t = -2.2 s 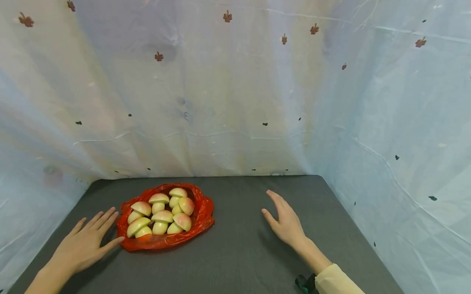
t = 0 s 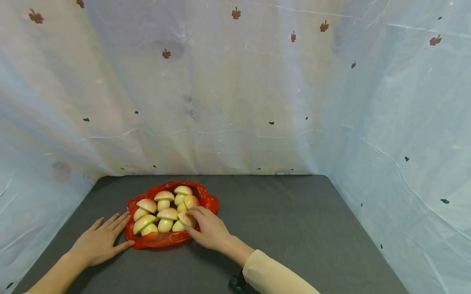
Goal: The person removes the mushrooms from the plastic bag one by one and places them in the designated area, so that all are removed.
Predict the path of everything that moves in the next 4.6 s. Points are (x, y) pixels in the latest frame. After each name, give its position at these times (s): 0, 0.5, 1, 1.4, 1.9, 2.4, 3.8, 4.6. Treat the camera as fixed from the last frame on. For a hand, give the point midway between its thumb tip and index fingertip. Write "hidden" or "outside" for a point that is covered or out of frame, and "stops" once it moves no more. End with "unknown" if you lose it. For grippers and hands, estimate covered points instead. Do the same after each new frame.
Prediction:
pink-capped yellow mushroom: (183, 221) (183, 221) (183, 220) (184, 219) (186, 215) (196, 209) (228, 193) (227, 194)
right hand: (181, 221) (177, 220) (177, 222) (177, 221) (179, 217) (190, 210) (222, 194) (222, 195)

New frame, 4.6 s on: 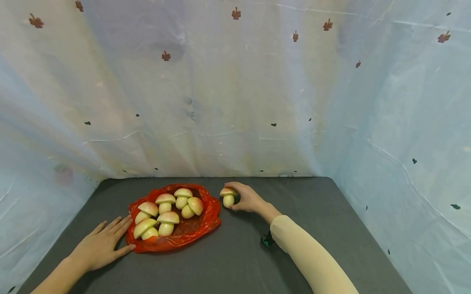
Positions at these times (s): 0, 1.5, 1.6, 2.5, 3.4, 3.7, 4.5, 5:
pink-capped yellow mushroom: (193, 207) (193, 207) (193, 207) (191, 207) (192, 205) (192, 204) (211, 199) (236, 192)
right hand: (224, 198) (203, 200) (200, 202) (185, 207) (186, 205) (186, 205) (206, 201) (231, 194)

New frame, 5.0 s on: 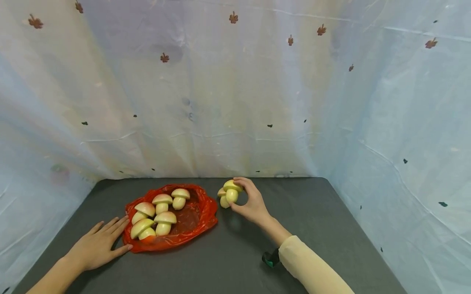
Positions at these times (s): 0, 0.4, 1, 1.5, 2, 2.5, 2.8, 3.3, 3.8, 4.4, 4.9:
pink-capped yellow mushroom: (233, 191) (244, 190) (246, 194) stops
right hand: (228, 193) (240, 192) (242, 197) (240, 200) (239, 200) (239, 194) (230, 190) (204, 192) (183, 197) (175, 197) (174, 198)

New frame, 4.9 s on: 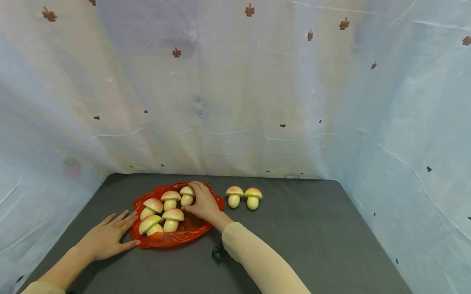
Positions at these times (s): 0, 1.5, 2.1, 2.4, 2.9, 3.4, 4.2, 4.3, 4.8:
pink-capped yellow mushroom: (187, 195) (191, 191) (208, 183) (222, 183) (246, 189) (265, 193) (273, 199) stops
right hand: (181, 196) (186, 192) (203, 185) (217, 185) (241, 191) (260, 194) (269, 199) stops

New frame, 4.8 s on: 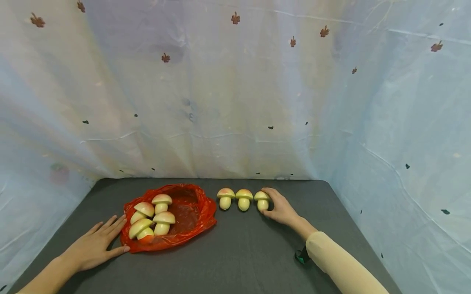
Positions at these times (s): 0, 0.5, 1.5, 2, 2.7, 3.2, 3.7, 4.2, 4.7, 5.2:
right hand: (259, 201) (259, 201) (254, 196) (228, 195) (186, 205) (167, 214) (159, 222) (158, 223) (157, 223) (158, 218)

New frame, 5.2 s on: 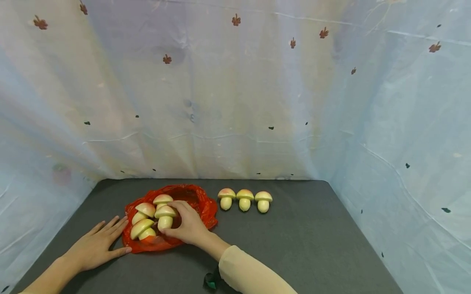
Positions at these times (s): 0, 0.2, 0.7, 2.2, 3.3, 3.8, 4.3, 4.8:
pink-capped yellow mushroom: (166, 217) (169, 213) (191, 201) (274, 197) (281, 202) stops
right hand: (160, 218) (164, 214) (187, 202) (271, 199) (279, 204) (278, 203) (279, 203) (272, 198)

